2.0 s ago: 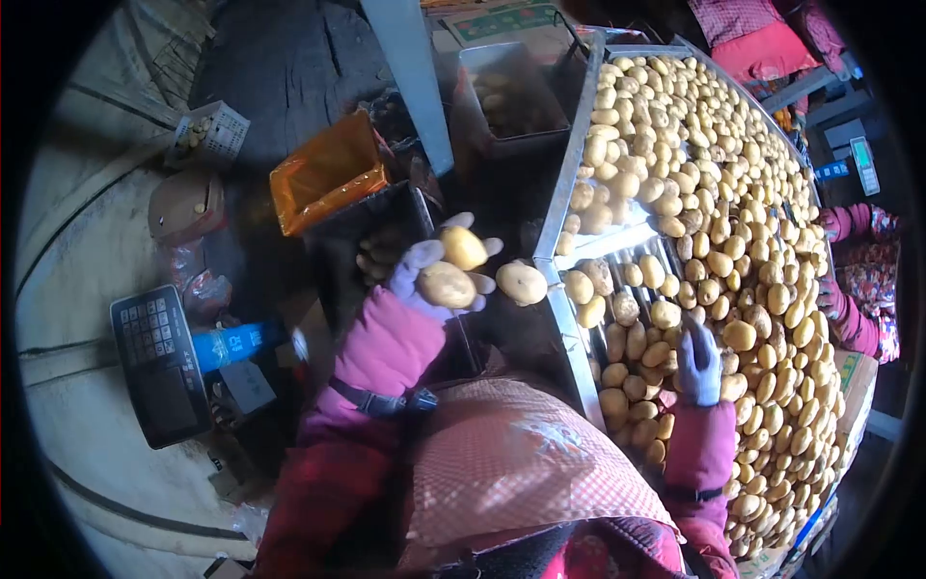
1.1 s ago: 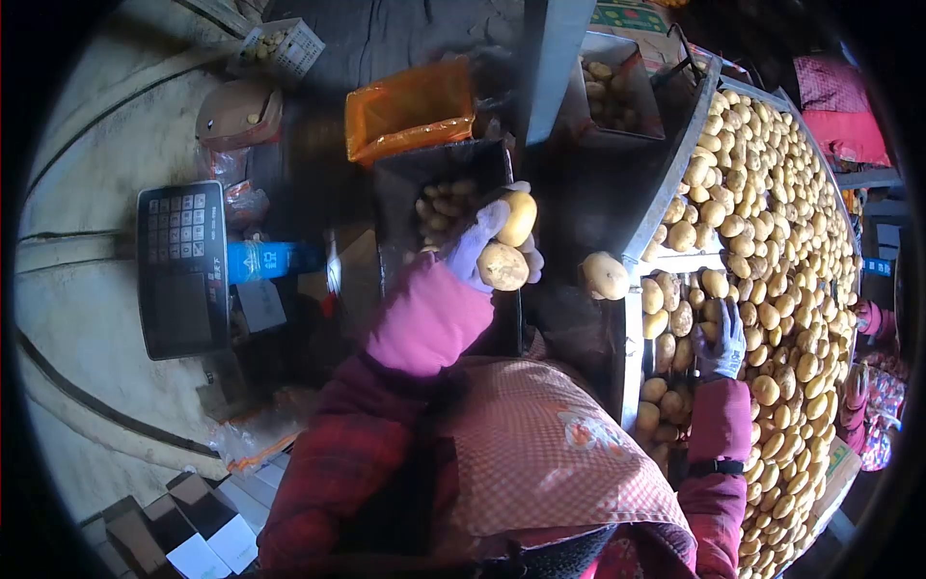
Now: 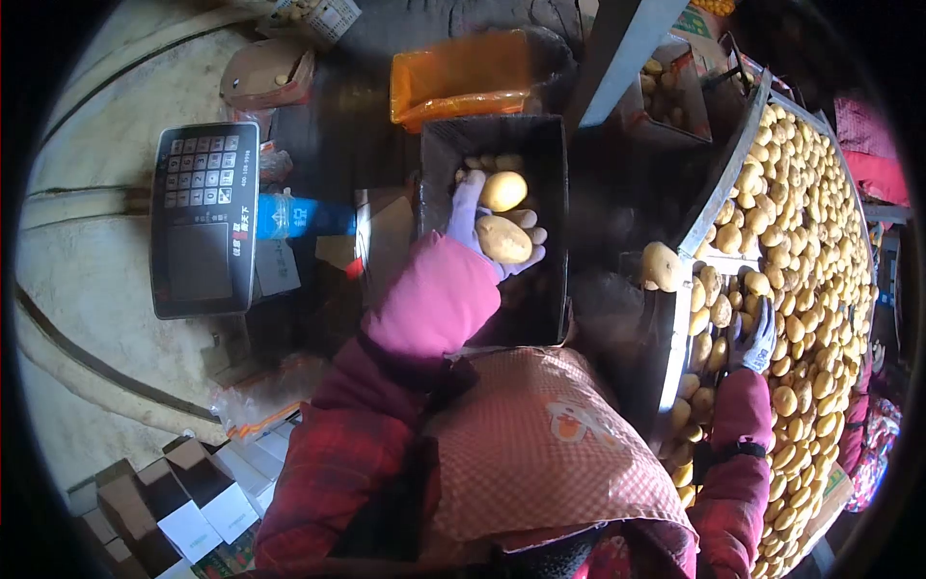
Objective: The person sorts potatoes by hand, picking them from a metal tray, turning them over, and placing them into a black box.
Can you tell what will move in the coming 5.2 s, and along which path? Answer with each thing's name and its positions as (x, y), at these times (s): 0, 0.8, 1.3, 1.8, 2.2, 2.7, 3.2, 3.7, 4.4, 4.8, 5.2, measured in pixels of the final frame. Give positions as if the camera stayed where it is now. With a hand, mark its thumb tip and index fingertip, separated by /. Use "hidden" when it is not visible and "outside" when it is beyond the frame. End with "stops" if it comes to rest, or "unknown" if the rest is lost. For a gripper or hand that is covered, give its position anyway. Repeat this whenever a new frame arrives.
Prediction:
smooth yellow potato: (503, 191) (572, 205) (721, 95) hidden hidden hidden hidden hidden hidden hidden hidden
oval yellow potato: hidden hidden hidden hidden hidden hidden hidden (730, 288) (714, 322) (696, 353) (708, 352)
round yellow potato: hidden hidden hidden hidden hidden hidden hidden hidden (727, 337) (708, 370) (721, 367)
left hand: (474, 176)/(519, 198) (558, 172)/(576, 187) (727, 91)/(712, 90) (740, 207)/(738, 213) (737, 232)/(741, 246) (716, 297)/(706, 306) (725, 265)/(727, 282) (735, 241)/(742, 263) (736, 285)/(735, 317) (729, 331)/(723, 342) (740, 339)/(731, 339)
right hand: (741, 317)/(766, 296) (737, 317)/(767, 297) (738, 318)/(769, 297) (755, 276)/(775, 247) (800, 291)/(813, 280) (747, 299)/(778, 276) (763, 251)/(773, 232) (757, 211)/(769, 216) (771, 251)/(783, 228) (768, 250)/(776, 223) (813, 241)/(817, 235)

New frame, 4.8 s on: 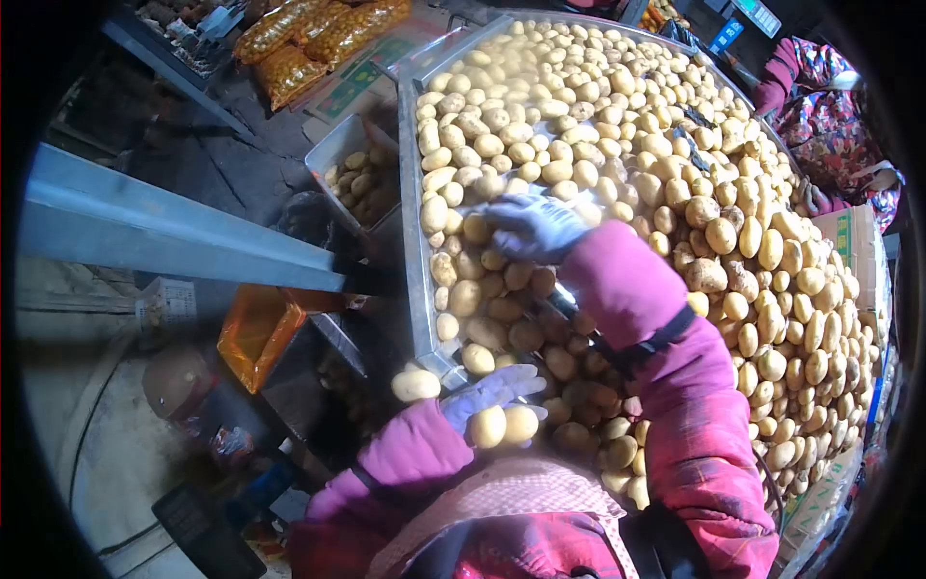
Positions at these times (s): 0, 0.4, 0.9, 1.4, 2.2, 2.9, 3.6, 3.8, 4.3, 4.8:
oval yellow potato: (488, 427) (481, 430) (429, 412) (355, 384) (306, 441) (288, 491) (289, 498) (302, 490) (365, 485) hidden
round yellow potato: (518, 424) (512, 424) (465, 400) (381, 358) (317, 421) (272, 471) (274, 475) (292, 470) (355, 465) hidden
long pale yellow potato: hidden hidden (541, 142) (353, 321) (287, 401) (246, 459) (253, 464) (271, 457) (343, 463) (279, 444)
oval golden potato: hidden hidden hidden hidden (518, 195) (316, 466) (312, 494) (327, 480) (390, 459) hidden
left hand: (500, 385)/(530, 373) (499, 395)/(528, 370) (431, 363)/(465, 325) (326, 345)/(364, 296) (267, 409)/(294, 386) (238, 468)/(250, 445) (242, 476)/(259, 447) (260, 465)/(277, 445) (329, 466)/(348, 453) (273, 455)/(271, 431)
right hand: (503, 243)/(486, 211) (574, 136)/(576, 123) (538, 153)/(545, 153) (495, 139)/(500, 111) (511, 196)/(515, 162) (305, 455)/(298, 450) (289, 465)/(283, 460) (308, 459)/(301, 451) (376, 448)/(380, 451) (364, 456)/(360, 439)

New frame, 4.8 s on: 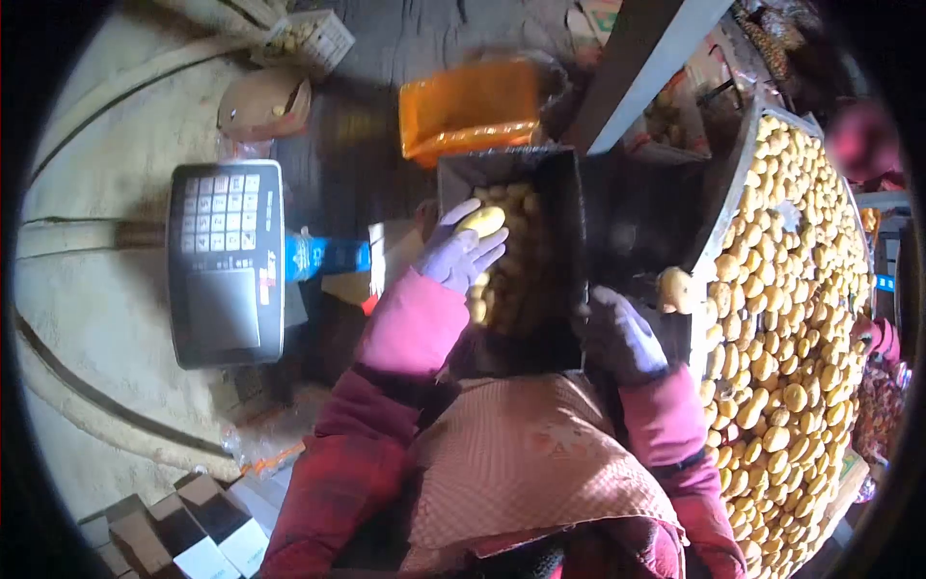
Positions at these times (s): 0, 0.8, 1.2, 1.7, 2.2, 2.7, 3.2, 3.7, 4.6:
long pale yellow potato: (479, 223) (572, 145) hidden hidden hidden hidden hidden hidden hidden
oval yellow potato: hidden hidden hidden hidden (734, 310) (757, 308) (732, 256) (746, 228) (744, 261)
round golden potato: hidden hidden hidden hidden (771, 242) (759, 281) (745, 274) (758, 249) (756, 285)
round speckled potato: hidden hidden hidden hidden hidden hidden hidden (796, 194) (758, 244)
left hand: (467, 228)/(474, 202) (568, 122)/(572, 123) (727, 155)/(729, 158) (749, 284)/(738, 288) (749, 271)/(746, 278) (766, 245)/(766, 278) (726, 209)/(748, 247) (748, 183)/(765, 203) (755, 215)/(766, 239)
right hand: (626, 314)/(594, 292) (760, 395)/(753, 369) (763, 372)/(776, 349) (776, 291)/(784, 280) (760, 265)/(769, 253) (790, 279)/(798, 273) (785, 191)/(792, 183) (794, 210)/(797, 191) (756, 269)/(768, 242)

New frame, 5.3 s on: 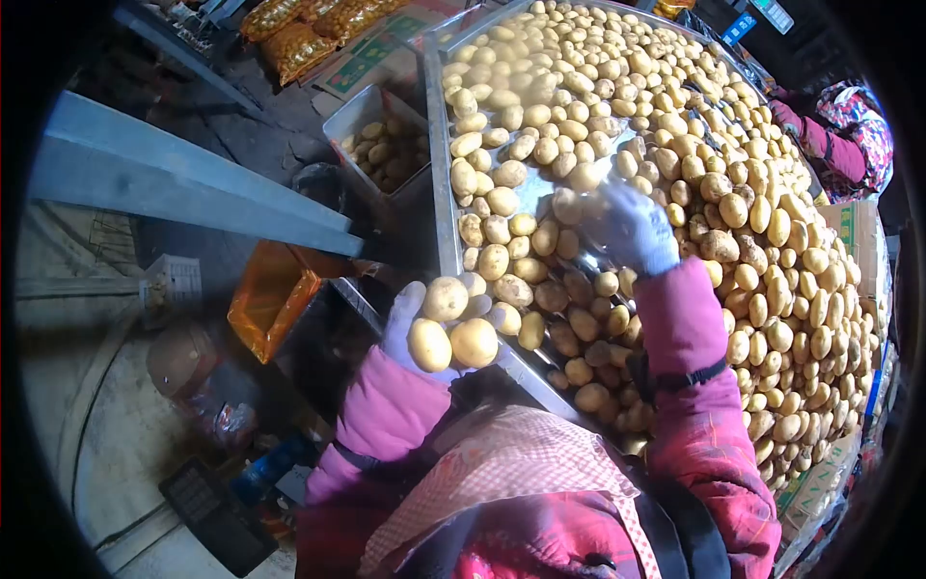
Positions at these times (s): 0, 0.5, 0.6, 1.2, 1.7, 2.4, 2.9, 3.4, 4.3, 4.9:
oval yellow potato: (428, 345) (424, 350) (424, 352) (418, 372) (421, 371) (395, 363) hidden hidden hidden hidden
round golden potato: (473, 343) (465, 336) (466, 342) (460, 361) (464, 360) (435, 347) hidden hidden hidden hidden
round speckled potato: (444, 300) (430, 305) (432, 307) (429, 329) (432, 327) (402, 320) hidden hidden hidden hidden
round pale potato: (584, 178) (547, 205) (482, 295) (472, 314) (475, 313) (440, 301) hidden hidden hidden hidden
small tan potato: hidden hidden hidden (551, 230) (550, 239) (578, 271) (572, 269) (443, 322) (416, 394) (512, 399)
left hand: (410, 289)/(453, 273) (390, 290)/(454, 273) (387, 287)/(460, 265) (390, 311)/(453, 290) (389, 310)/(448, 290) (367, 310)/(411, 282) (358, 211)/(396, 211) (418, 302)/(452, 284) (372, 372)/(412, 353) (481, 369)/(516, 352)
right hand: (601, 218)/(596, 193) (536, 227)/(542, 184) (505, 306)/(499, 251) (552, 191)/(564, 182) (623, 196)/(558, 185) (584, 243)/(562, 236) (592, 238)/(567, 233) (501, 294)/(482, 253) (612, 307)/(611, 274) (621, 314)/(627, 271)

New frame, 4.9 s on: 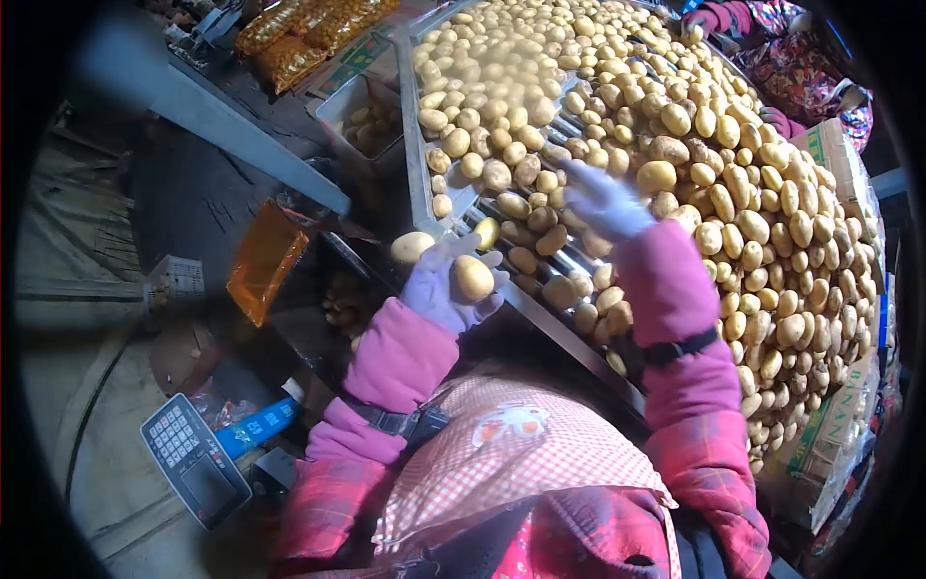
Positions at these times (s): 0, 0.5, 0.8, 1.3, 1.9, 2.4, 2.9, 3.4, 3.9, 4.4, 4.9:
small tan potato: (472, 278) (540, 253) hidden hidden hidden hidden hidden hidden hidden hidden hidden
left hand: (436, 238)/(473, 235) (547, 261)/(535, 221) (558, 282)/(555, 240) (518, 232)/(505, 206) stops
right hand: (570, 196)/(571, 162) (684, 195)/(680, 167) (682, 190)/(680, 168) (683, 192)/(680, 170) (683, 190)/(682, 173) (684, 192)/(682, 172) (683, 191)/(683, 172) (682, 191)/(681, 172) (680, 194)/(681, 173) (681, 192)/(681, 172) (677, 187)/(676, 168)

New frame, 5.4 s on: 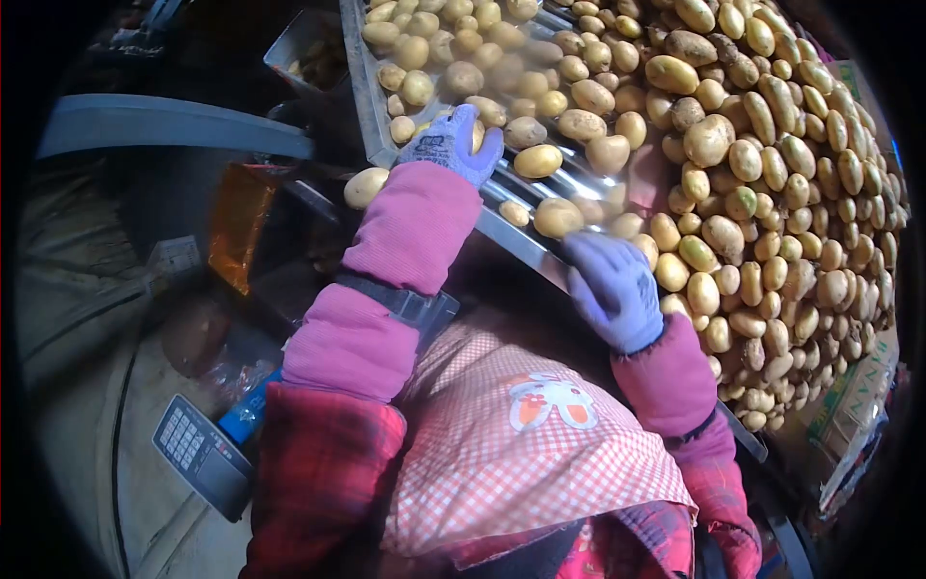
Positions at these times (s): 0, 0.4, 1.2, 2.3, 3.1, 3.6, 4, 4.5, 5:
dark gray-brown potato: hidden hidden (560, 139) (285, 169) hidden hidden hidden hidden hidden
yellow-brown potato: hidden hidden (526, 163) (297, 204) hidden hidden hidden hidden hidden
small yellow potato: hidden hidden hidden hidden hidden hidden outside outside (294, 1)
left hand: (493, 136)/(471, 113) (529, 154)/(526, 113) (553, 164)/(554, 116) (261, 165)/(287, 161) (264, 37)/(291, 38) (523, 18)/(528, 5) outside (431, 112)/(438, 77) (318, 13)/outside
right hand: (578, 275)/(575, 235) (637, 298)/(648, 259) (625, 299)/(633, 263) (622, 265)/(638, 225) (622, 266)/(637, 222) (622, 267)/(639, 225) (616, 259)/(631, 217) (599, 248)/(611, 202) (599, 249)/(612, 203)

